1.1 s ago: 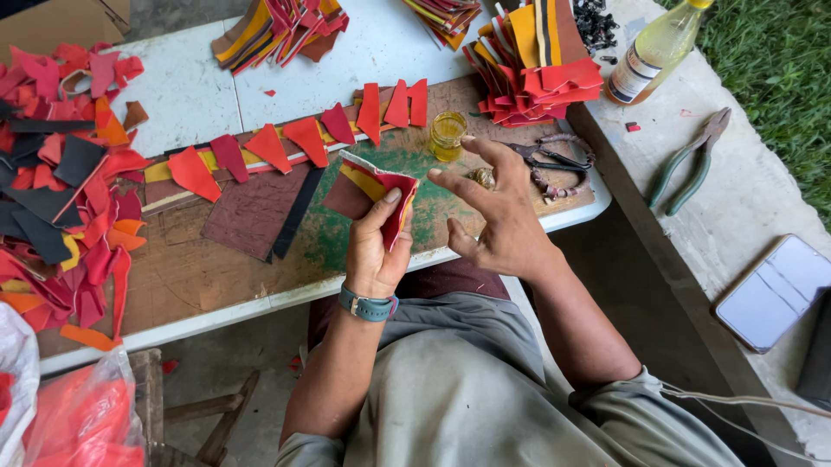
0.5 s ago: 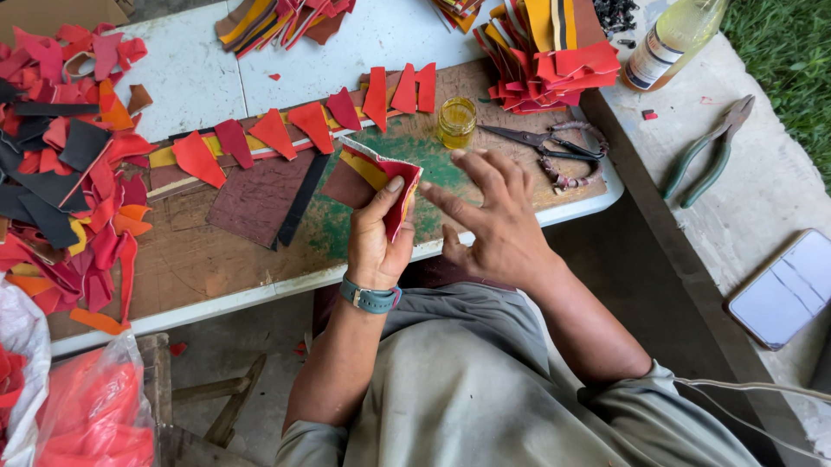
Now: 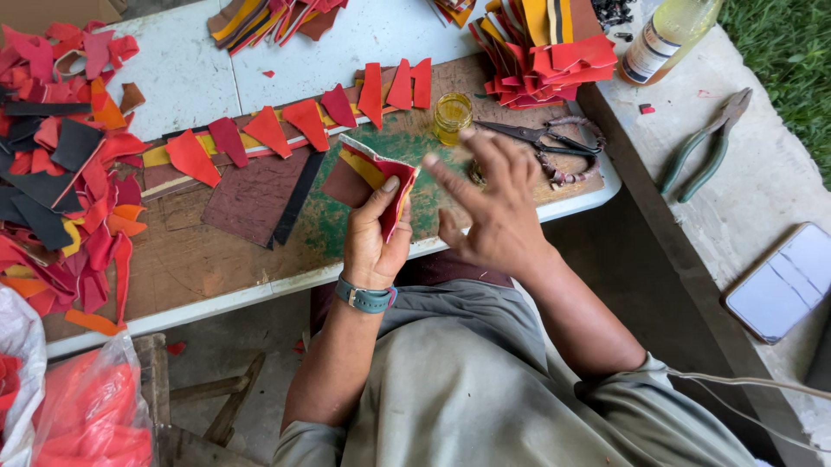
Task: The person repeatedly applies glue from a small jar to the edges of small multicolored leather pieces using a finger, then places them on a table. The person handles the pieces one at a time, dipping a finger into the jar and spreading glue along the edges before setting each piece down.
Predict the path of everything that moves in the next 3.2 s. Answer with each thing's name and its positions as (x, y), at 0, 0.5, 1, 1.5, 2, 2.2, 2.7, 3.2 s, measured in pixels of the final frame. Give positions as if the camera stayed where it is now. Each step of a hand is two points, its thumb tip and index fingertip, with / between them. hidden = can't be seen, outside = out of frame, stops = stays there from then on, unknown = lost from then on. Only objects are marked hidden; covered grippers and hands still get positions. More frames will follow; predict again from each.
stack of red, yellow and brown leather pieces: (373, 179) (370, 182) (368, 181) (335, 186) (339, 186) (343, 184) (367, 178) (368, 178)
left hand: (390, 183)/(385, 166) (391, 183)/(389, 169) (389, 185)/(384, 169) (354, 187)/(344, 170) (357, 185)/(350, 171) (362, 183)/(357, 172) (389, 179)/(382, 162) (388, 179)/(384, 165)
right hand: (447, 214)/(433, 163) (432, 243)/(413, 203) (441, 228)/(417, 184) (492, 131)/(449, 118) (497, 125)/(453, 120) (515, 130)/(463, 114) (448, 234)/(419, 175) (446, 245)/(406, 208)

